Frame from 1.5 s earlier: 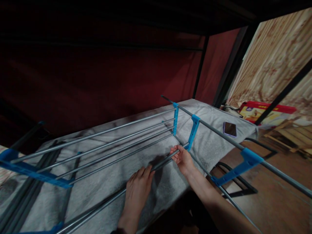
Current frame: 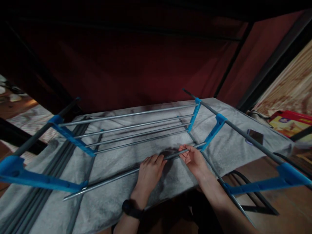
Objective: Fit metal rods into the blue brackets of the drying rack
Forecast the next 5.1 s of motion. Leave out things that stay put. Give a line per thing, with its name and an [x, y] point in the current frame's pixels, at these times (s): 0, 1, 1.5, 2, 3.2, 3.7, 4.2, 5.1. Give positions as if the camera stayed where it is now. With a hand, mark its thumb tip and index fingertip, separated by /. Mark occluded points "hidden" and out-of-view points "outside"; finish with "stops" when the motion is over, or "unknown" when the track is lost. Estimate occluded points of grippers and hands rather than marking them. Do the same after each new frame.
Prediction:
silver metal rod: [149, 166] [156, 164] [144, 167] [147, 161] [147, 162] [144, 162] [144, 164] [146, 166]
left hand: [164, 162]/[164, 159] [157, 167]/[157, 166] [145, 167]/[145, 163] [147, 166]/[145, 160] [146, 166]/[145, 160] [147, 165]/[146, 160] [146, 165]/[146, 160] [147, 170]/[147, 167]
right hand: [185, 148]/[185, 146] [188, 150]/[187, 147] [185, 146]/[185, 145] [176, 150]/[174, 149] [205, 154]/[202, 152] [204, 153]/[201, 152] [206, 155]/[202, 153] unknown

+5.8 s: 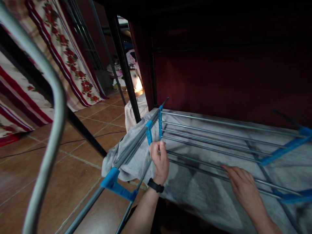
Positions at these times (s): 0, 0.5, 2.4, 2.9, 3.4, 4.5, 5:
silver metal rod: [207, 164] [207, 162] [200, 162] [202, 162] [203, 162] [204, 166] [205, 166]
left hand: [162, 145]/[165, 148] [144, 136]/[154, 142] [147, 135]/[147, 143] unknown
right hand: [229, 177]/[221, 167] [228, 176]/[223, 166] [151, 146]/[154, 146] [151, 144]/[153, 146] [154, 146]/[153, 147] [155, 151]/[154, 152] [156, 153]/[155, 153]

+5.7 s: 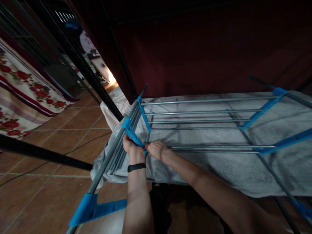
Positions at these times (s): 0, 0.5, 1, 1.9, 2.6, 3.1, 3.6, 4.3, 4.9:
right hand: [147, 149]/[147, 150] [148, 152]/[146, 151] [149, 151]/[145, 149] [147, 148]/[145, 148] [146, 148]/[146, 146] [182, 147]/[183, 144] [182, 147]/[184, 146] [207, 142]/[210, 144] [218, 138]/[222, 144]

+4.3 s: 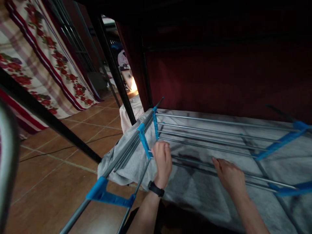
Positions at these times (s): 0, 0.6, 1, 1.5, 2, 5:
left hand: [168, 147]/[170, 149] [198, 166]/[189, 159] [199, 165]/[189, 160] [199, 164]/[189, 160] [203, 165]/[194, 163] [194, 76]/[190, 82]
right hand: [213, 162]/[217, 166] [226, 161]/[231, 169] [225, 161]/[230, 170] [226, 161]/[230, 170] [216, 161]/[217, 167] [229, 159]/[223, 161]

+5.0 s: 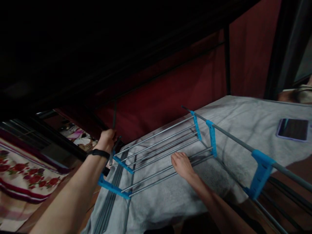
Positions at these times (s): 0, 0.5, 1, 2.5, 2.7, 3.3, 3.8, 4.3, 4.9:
silver metal rod: [114, 124] [147, 138] [159, 154] [155, 154] [156, 156] [155, 158] [156, 156] [157, 153] [159, 150]
left hand: [119, 125]/[120, 128] [144, 158]/[143, 157] [145, 167]/[148, 164] [152, 158]/[154, 155] [154, 160]/[155, 156] [157, 160]/[158, 158] [159, 157]/[160, 155] [149, 156]/[150, 155] [153, 156]/[155, 154]
right hand: [173, 158]/[172, 162] [176, 153]/[174, 154] [176, 146]/[178, 142] [185, 136]/[184, 135] [189, 137]/[189, 136] [182, 138]/[183, 140] [173, 141]/[175, 142] [185, 139]/[185, 138] [159, 147]/[161, 145]

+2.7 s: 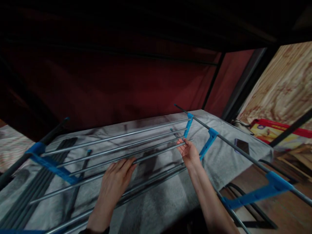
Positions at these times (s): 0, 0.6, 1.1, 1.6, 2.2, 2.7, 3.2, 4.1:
silver metal rod: [136, 162] [135, 165] [137, 162] [138, 156] [144, 152] [171, 131] [173, 127] [157, 151]
left hand: [134, 167]/[135, 161] [138, 167]/[137, 163] [140, 163]/[140, 160] [124, 161]/[126, 158] [131, 161]/[134, 158] [135, 161]/[137, 158] [131, 156]/[134, 155] [138, 158]/[141, 155]
right hand: [184, 141]/[184, 140] [176, 141]/[177, 144] [166, 144]/[167, 145] [176, 143]/[177, 142] [151, 149]/[151, 147] [172, 132]/[169, 128] [165, 136]/[164, 130] [147, 156]/[141, 154]

